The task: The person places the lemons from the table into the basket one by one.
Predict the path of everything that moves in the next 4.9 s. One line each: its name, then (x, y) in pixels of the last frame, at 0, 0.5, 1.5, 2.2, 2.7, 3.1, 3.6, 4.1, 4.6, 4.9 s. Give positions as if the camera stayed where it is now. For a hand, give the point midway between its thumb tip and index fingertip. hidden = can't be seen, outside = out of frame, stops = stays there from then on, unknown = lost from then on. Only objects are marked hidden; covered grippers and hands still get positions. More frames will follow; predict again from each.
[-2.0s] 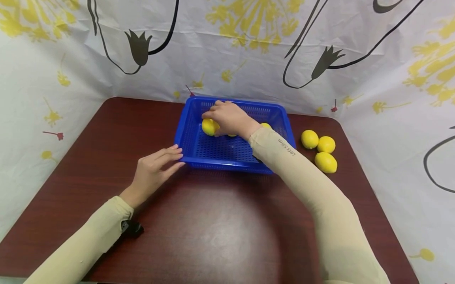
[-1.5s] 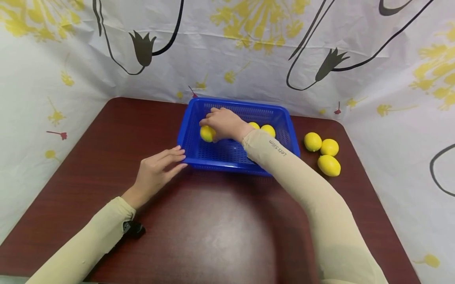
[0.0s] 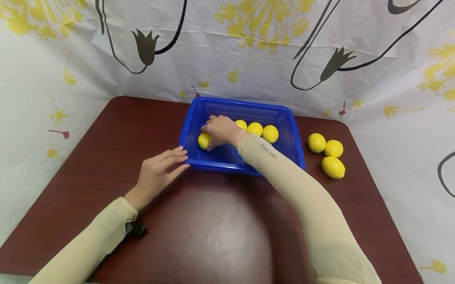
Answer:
right hand: (209, 142) (209, 139) (217, 115) (246, 118) (276, 117) (296, 115) (317, 109) (326, 108) (320, 120) (316, 127)

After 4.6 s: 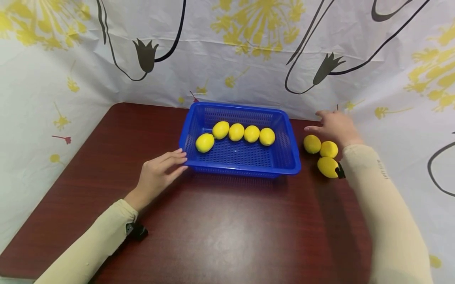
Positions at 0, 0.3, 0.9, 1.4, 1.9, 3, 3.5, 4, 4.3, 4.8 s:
yellow lemon: (312, 144) (312, 144) (311, 143) (311, 143) (311, 143) (311, 141) (311, 134) (311, 128) (312, 120) (308, 114)
right hand: (313, 121) (310, 128) (311, 141) (313, 144) (314, 148) (315, 145) (315, 138) (316, 132) (317, 125) (313, 119)

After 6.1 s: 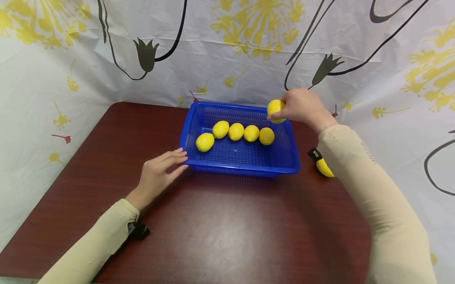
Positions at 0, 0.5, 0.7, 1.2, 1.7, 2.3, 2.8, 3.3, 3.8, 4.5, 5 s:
yellow lemon: (277, 111) (256, 116) (250, 119) (237, 125) (231, 130) (227, 135) (225, 138) (223, 142) stops
right hand: (282, 116) (261, 121) (255, 123) (242, 127) (233, 131) (228, 133) (225, 136) (223, 139) (223, 143) (224, 142) (225, 140)

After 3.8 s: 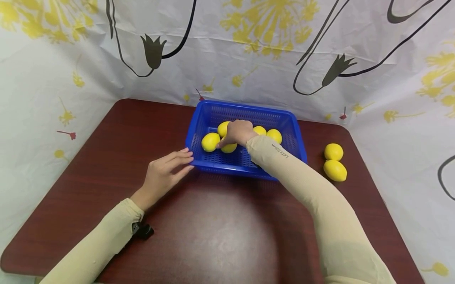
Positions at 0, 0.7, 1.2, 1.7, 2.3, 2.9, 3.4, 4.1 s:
right hand: (229, 144) (230, 143) (232, 141) (237, 138) (254, 125) (262, 114) (283, 112) (316, 116)

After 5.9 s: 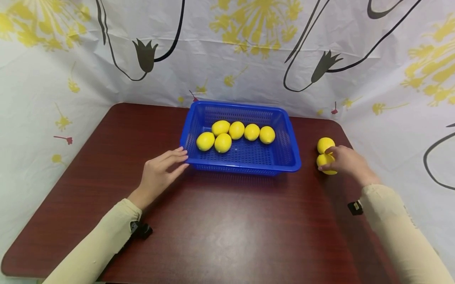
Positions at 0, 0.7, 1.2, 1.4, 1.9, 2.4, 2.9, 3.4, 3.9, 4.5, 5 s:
large yellow lemon: (327, 164) (325, 166) (325, 167) (325, 165) (327, 151) (327, 139) (325, 131) (322, 119) (312, 115) (292, 106) (275, 103)
right hand: (326, 161) (327, 169) (327, 169) (328, 167) (330, 155) (330, 145) (326, 132) (322, 126) (312, 121) (295, 113) (276, 108)

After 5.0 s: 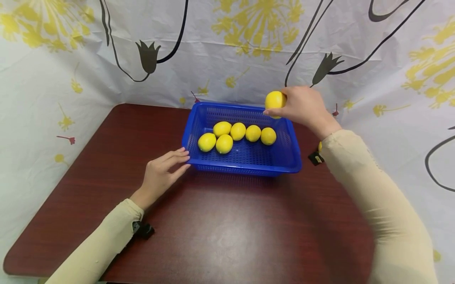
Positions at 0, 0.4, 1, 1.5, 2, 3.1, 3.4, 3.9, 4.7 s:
large yellow lemon: (277, 104) (264, 108) (250, 123) (246, 131) (243, 134) (240, 138) (240, 139) (242, 142) (242, 144)
right hand: (277, 110) (267, 114) (254, 128) (248, 134) (245, 135) (241, 139) (241, 141) stops

